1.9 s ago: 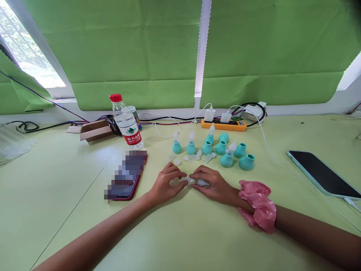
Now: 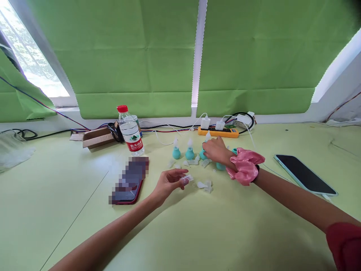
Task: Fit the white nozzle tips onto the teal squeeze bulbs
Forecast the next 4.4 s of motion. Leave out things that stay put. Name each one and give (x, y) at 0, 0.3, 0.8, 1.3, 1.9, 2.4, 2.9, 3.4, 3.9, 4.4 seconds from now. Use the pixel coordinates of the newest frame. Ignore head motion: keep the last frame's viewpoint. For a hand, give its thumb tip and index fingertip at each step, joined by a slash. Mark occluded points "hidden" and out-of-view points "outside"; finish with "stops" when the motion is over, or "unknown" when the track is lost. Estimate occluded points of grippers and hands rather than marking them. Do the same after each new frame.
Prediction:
teal squeeze bulb: (203, 154) (196, 165) (196, 172) (196, 178) (197, 179) (181, 182) (175, 190) (179, 198) (177, 194) (175, 190)
clear plastic nozzle base: (187, 178) (180, 173) (180, 170) (183, 174) (185, 177) (173, 168) (180, 175) (189, 186) (186, 184) (185, 184)
white nozzle tip: hidden hidden hidden hidden hidden hidden hidden hidden (189, 165) (191, 179)
left hand: (188, 181)/(188, 174) (181, 172)/(184, 165) (179, 170)/(181, 171) (183, 174)/(186, 175) (190, 179)/(192, 180) (175, 166)/(169, 163) (182, 176)/(182, 174) (189, 185)/(190, 188) (188, 184)/(188, 185) (190, 187)/(188, 188)
right hand: (205, 152)/(207, 151) (200, 168)/(203, 162) (188, 177)/(190, 170) (190, 179)/(192, 178) (191, 186)/(195, 185) (190, 172)/(190, 168) (194, 169)/(190, 159) (190, 169)/(188, 169) (190, 168)/(188, 165) (195, 183)/(189, 180)

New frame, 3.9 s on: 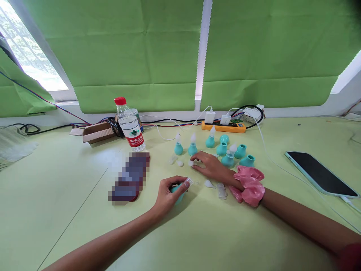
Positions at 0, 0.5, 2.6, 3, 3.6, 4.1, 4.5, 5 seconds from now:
teal squeeze bulb: (178, 193) (177, 190) (212, 162) stops
clear plastic nozzle base: (188, 182) (187, 183) (214, 155) stops
white nozzle tip: (191, 163) (194, 178) (216, 149) stops
clear plastic nozzle base: (221, 191) (221, 191) (221, 191) (221, 191) (221, 191) (218, 190) (187, 175) (189, 174)
left hand: (190, 184)/(191, 184) (192, 187)/(191, 188) (184, 177)/(184, 162) (181, 180)/(190, 174) (189, 186)/(193, 180) (187, 184)/(191, 184) (182, 177)/(184, 174) (186, 181)/(187, 178)
right hand: (193, 166)/(191, 162) (198, 183)/(192, 180) unknown

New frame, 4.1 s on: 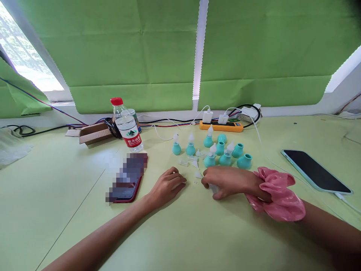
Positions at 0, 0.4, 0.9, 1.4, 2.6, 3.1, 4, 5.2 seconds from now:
clear plastic nozzle base: (215, 189) (184, 175) (186, 174) (185, 177) (186, 175) (186, 175) (187, 181) (177, 174)
left hand: (185, 184)/(188, 184) (179, 177)/(181, 174) (183, 181)/(184, 178) (183, 181)/(184, 177) (177, 183)/(185, 168) (181, 180)/(187, 171) (190, 190)/(192, 177) (182, 178)/(181, 169)
right hand: (217, 193)/(206, 190) (187, 183)/(184, 170) (189, 173)/(187, 170) (188, 176)/(186, 175) (190, 170)/(192, 174) (189, 173)/(192, 176) (190, 176)/(187, 178) (218, 169)/(226, 169)

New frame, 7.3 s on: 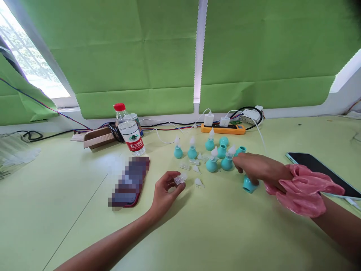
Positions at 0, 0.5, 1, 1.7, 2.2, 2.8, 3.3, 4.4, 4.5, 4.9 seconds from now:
teal squeeze bulb: (249, 184) (231, 205) (208, 179) (206, 185) (208, 176) (212, 173) (225, 187) (225, 193) (225, 192) (229, 197)
clear plastic nozzle base: (180, 179) (186, 181) (188, 182) (190, 187) (195, 170) (197, 162) (212, 176) (213, 187) stops
white nozzle tip: (185, 166) (185, 166) (185, 166) (185, 166) hidden hidden (191, 172) (208, 182) stops
left hand: (184, 183)/(181, 176) (187, 183)/(186, 180) (186, 183)/(189, 182) (194, 194)/(194, 185) (178, 174)/(180, 162) (181, 173)/(186, 164) (190, 176)/(193, 168) (210, 183)/(209, 178) stops
right hand: (247, 175)/(244, 174) (242, 205)/(226, 199) (209, 185)/(201, 181) (201, 190)/(200, 188) (192, 177)/(195, 180) (200, 166)/(200, 172) (214, 180)/(215, 184) (215, 191)/(212, 190) (215, 192)/(213, 193) (217, 190)/(218, 195)

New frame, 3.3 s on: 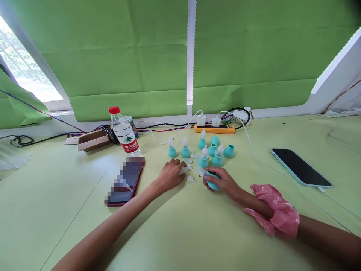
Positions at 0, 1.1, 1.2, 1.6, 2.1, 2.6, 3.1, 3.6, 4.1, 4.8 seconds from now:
teal squeeze bulb: (213, 181) (213, 188) (213, 187) (216, 190) (186, 159) (160, 162) stops
clear plastic nozzle base: (202, 172) (203, 182) (203, 181) (204, 182) (179, 151) (159, 154) stops
white nozzle tip: (184, 170) (197, 178) (198, 178) (199, 177) (175, 146) (157, 149) stops
clear plastic nozzle base: hidden hidden hidden hidden hidden (183, 170) (183, 170) (181, 169) (197, 183) (192, 175)
left hand: (183, 174)/(185, 166) (199, 179)/(199, 174) (198, 180)/(199, 174) (199, 179)/(199, 173) (178, 147)/(170, 133) (161, 148)/(160, 144) (175, 156)/(180, 152) (182, 174)/(188, 168) (196, 187)/(203, 181) (200, 180)/(198, 176)
right hand: (203, 176)/(204, 179) (204, 186)/(202, 186) (204, 187)/(203, 187) (205, 184)/(207, 189) (209, 181)/(205, 173) (209, 173)/(210, 168) (210, 172)/(211, 171) (210, 173)/(211, 175) (210, 176)/(210, 178) (203, 175)/(199, 172)

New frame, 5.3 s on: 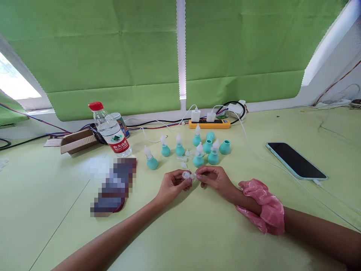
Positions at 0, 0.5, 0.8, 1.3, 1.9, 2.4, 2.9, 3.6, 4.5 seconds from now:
clear plastic nozzle base: (187, 175) (188, 176) (188, 175) (187, 175) (187, 175) (189, 181) (190, 182) (173, 165) (153, 158)
left hand: (194, 180)/(194, 177) (195, 181)/(194, 179) (194, 180)/(194, 180) (194, 179)/(194, 181) (193, 179)/(193, 179) (195, 186)/(194, 177) (196, 188)/(195, 177) (182, 169)/(174, 166) (159, 165)/(162, 155)
right hand: (197, 178)/(196, 176) (197, 174)/(197, 174) (197, 177)/(194, 174) (198, 178)/(193, 176) (198, 182)/(190, 179) (196, 185)/(192, 180) (197, 186)/(192, 179) (194, 189)/(187, 174) (182, 154)/(177, 154)

